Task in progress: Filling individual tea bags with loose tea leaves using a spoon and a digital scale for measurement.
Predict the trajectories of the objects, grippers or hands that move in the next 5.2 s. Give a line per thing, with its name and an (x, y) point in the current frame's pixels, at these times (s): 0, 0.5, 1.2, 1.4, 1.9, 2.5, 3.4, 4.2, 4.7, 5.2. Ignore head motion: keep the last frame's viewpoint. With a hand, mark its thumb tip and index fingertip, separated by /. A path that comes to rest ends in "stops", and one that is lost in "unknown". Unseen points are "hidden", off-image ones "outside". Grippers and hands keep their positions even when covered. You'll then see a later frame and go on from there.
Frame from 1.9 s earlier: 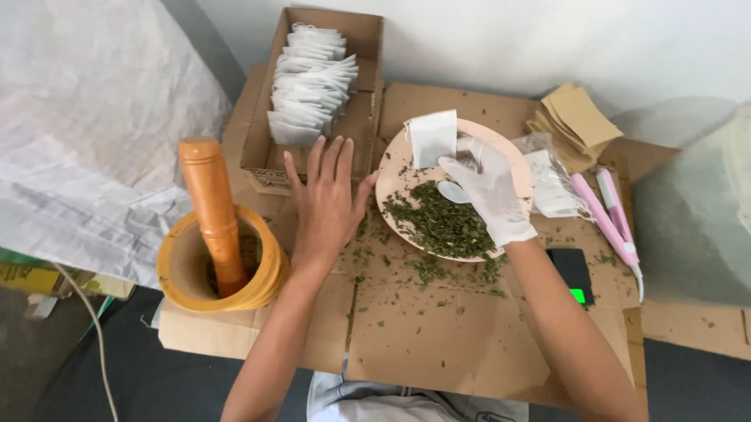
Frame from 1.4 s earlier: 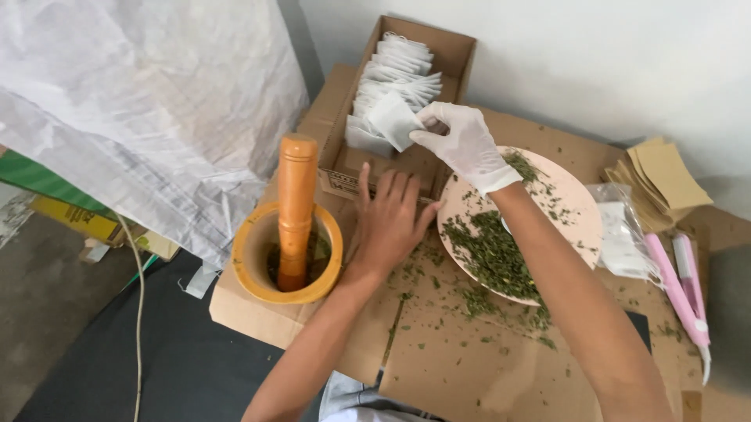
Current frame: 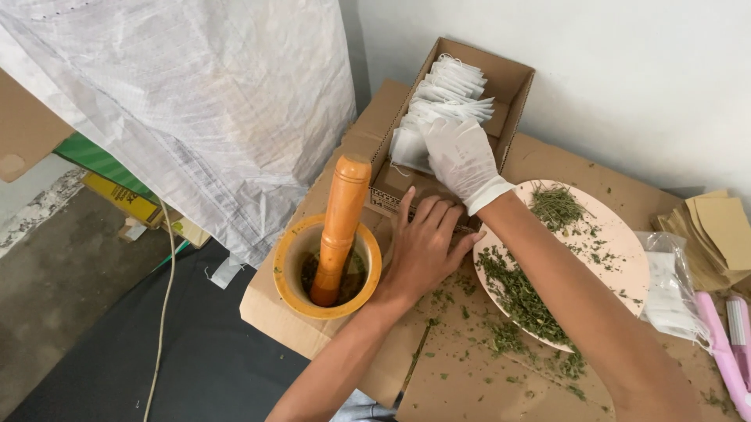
white plastic spoon: (548, 264) (548, 264) (548, 264) (548, 264) (548, 264) (548, 264) (583, 286) (600, 297) stops
left hand: (480, 235)/(460, 210) (480, 235)/(460, 213) (480, 235)/(462, 214) (479, 236)/(462, 214) (481, 236)/(462, 213) (484, 233)/(467, 207) (596, 303)/(601, 295) (672, 324)/(670, 317) (664, 325)/(674, 314) (661, 321)/(669, 311)
right hand: (430, 157)/(438, 137) (419, 158)/(423, 155) (417, 163)/(427, 160) (424, 160)/(430, 145) (417, 169)/(428, 140) (447, 156)/(456, 150) (635, 300)/(640, 295) (692, 345)/(705, 339) (692, 349)/(710, 354) (696, 356)/(717, 354)

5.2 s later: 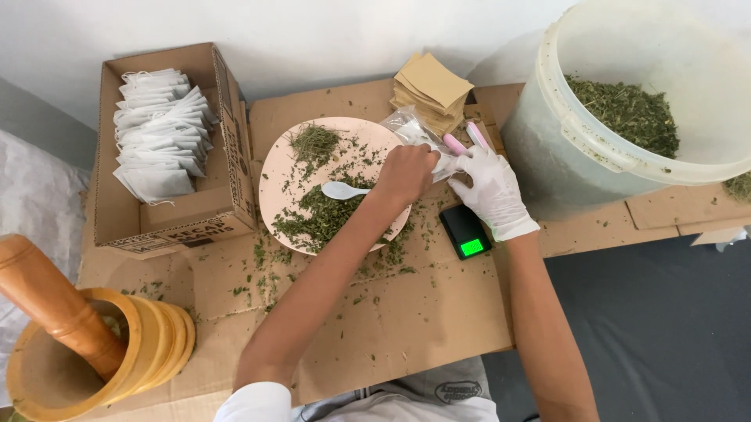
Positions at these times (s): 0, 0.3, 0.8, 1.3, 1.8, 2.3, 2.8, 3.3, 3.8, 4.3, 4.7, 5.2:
white drawstring tea bag: hidden hidden (442, 172) (442, 173) (448, 169) (413, 180) (371, 203) (357, 230) (352, 242) (364, 213) (358, 209) (298, 176)
left hand: (427, 175)/(427, 164) (422, 162)/(440, 147) (431, 176)/(432, 168) (427, 172)/(429, 168) (420, 168)/(430, 167) (407, 166)/(401, 191) (361, 207)/(359, 203) (374, 242)/(370, 222) (361, 215)/(369, 195) (376, 242)/(370, 180) (363, 219)/(365, 194) (309, 187)/(301, 152)
right hand: (441, 185)/(444, 175) (442, 179)/(446, 175) (434, 187)/(438, 181) (441, 178)/(441, 172) (464, 159)/(460, 159) (429, 168)/(432, 153) (376, 214)/(380, 199) (367, 262)/(360, 227) (366, 240)/(361, 200) (379, 215)/(379, 227) (378, 211)/(373, 207) (375, 198)/(372, 186)

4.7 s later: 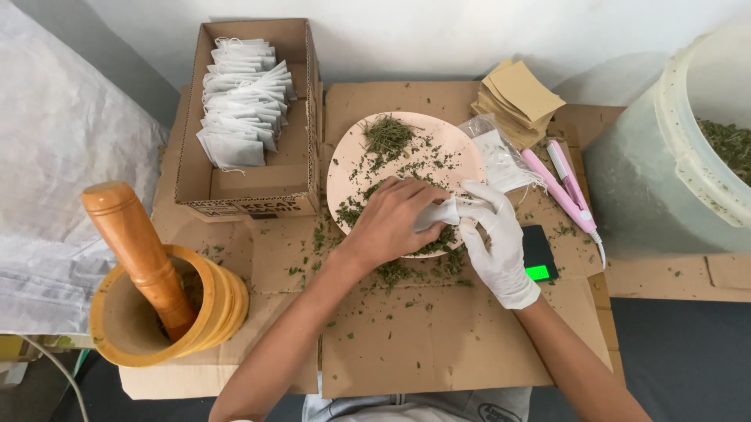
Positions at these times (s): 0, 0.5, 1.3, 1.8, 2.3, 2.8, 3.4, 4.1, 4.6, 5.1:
white drawstring tea bag: (438, 213) (388, 170) (378, 167) (380, 168) (384, 171) (385, 171) (385, 172) (386, 173) (405, 186) (421, 193)
white plastic spoon: (416, 190) (430, 194) (430, 227) (487, 184) (445, 200) (446, 194) (444, 180) (446, 192) (490, 175) (482, 173)
left hand: (440, 225)/(447, 199) (396, 183)/(396, 146) (381, 179)/(383, 142) (386, 181)/(383, 141) (385, 188)/(388, 148) (386, 188)/(390, 148) (386, 190)/(389, 148) (387, 191)/(390, 148) (409, 206)/(414, 161) (422, 213)/(431, 170)
right hand: (462, 220)/(454, 214) (450, 204)/(450, 191) (451, 224)/(448, 221) (509, 172)/(509, 178) (456, 199)/(460, 187) (463, 179)/(456, 192) (478, 173)/(471, 178) (466, 178)/(460, 193) (532, 160)/(512, 167) (513, 155)/(500, 161)

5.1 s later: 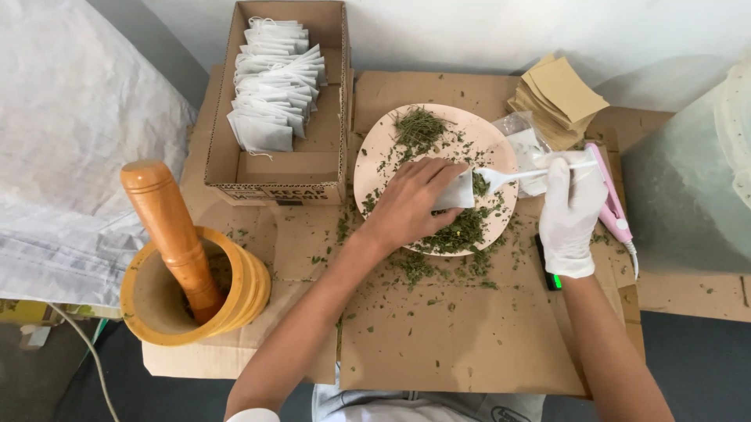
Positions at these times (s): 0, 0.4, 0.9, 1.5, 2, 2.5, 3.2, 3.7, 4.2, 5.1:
white drawstring tea bag: (455, 191) (451, 187) (433, 169) (417, 156) (419, 157) (420, 160) (436, 173) (453, 190) (455, 193) (451, 188)
white plastic spoon: (523, 175) (492, 161) (521, 154) (475, 191) (476, 184) (477, 191) (526, 176) (524, 185) (497, 203) (500, 191)
left hand: (455, 212)/(468, 168) (461, 204)/(465, 155) (445, 186)/(444, 139) (430, 171)/(424, 126) (429, 173)/(425, 124) (431, 175)/(429, 125) (444, 193)/(448, 145) (456, 212)/(464, 151) (460, 212)/(468, 157) (453, 193)/(467, 160)
right hand: (560, 158)/(543, 163) (496, 138)/(501, 142) (563, 140)/(543, 142) (501, 179)/(494, 177) (496, 178)/(485, 180) (499, 181)/(487, 184) (570, 163)/(549, 167) (564, 172)/(541, 177) (505, 207)/(503, 202) (522, 189)/(509, 189)

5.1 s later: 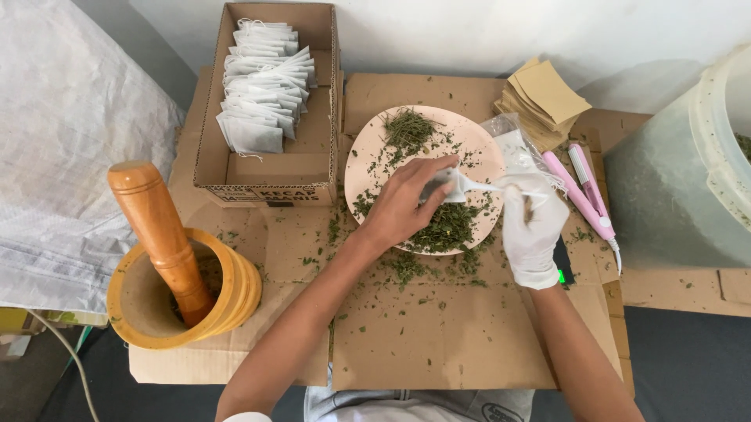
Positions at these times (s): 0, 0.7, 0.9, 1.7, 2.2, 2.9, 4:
white drawstring tea bag: (442, 186) (434, 174) (417, 155) (411, 153) (410, 157) (410, 159) (412, 163)
white plastic spoon: (490, 189) (504, 181) (485, 185) (492, 181) (492, 189) (481, 171) (463, 189)
left hand: (444, 191)/(458, 158) (435, 188)/(439, 156) (419, 171)/(416, 134) (414, 165)/(412, 130) (417, 168)/(410, 135) (416, 170)/(413, 138) (420, 176)/(418, 143)
right hand: (511, 186)/(499, 187) (541, 176)/(520, 178) (526, 178)/(507, 181) (513, 175)/(505, 176) (517, 175)/(504, 184) (501, 174)/(493, 173) (483, 181)/(476, 187)

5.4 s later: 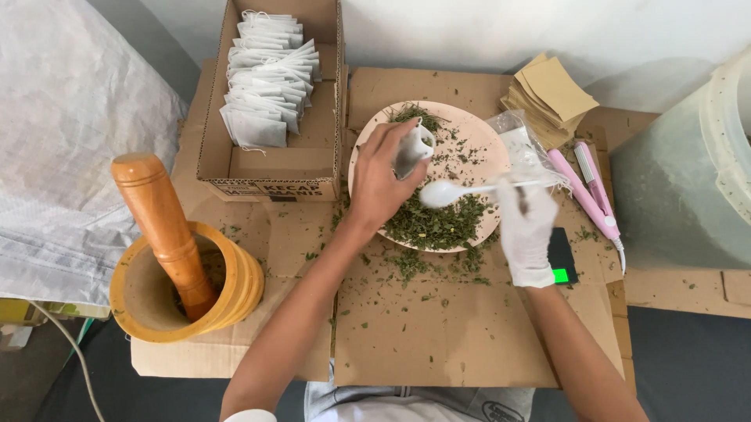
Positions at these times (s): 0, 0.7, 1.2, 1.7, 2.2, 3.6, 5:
white drawstring tea bag: (414, 149) (411, 150) (415, 151) (415, 152) (420, 158) (423, 161) (445, 183)
white plastic spoon: (473, 190) (504, 193) (519, 187) (494, 179) (498, 174) (479, 187) (518, 176)
left hand: (423, 160)/(416, 121) (423, 160)/(416, 122) (424, 163)/(418, 122) (425, 162)/(419, 121) (431, 171)/(426, 129) (433, 173)/(431, 131) (451, 200)/(458, 158)
right hand: (500, 182)/(491, 190) (535, 167)/(520, 177) (537, 165)/(527, 170) (524, 167)/(510, 170) (530, 164)/(518, 166) (509, 171)/(495, 174) (561, 164)/(539, 171)

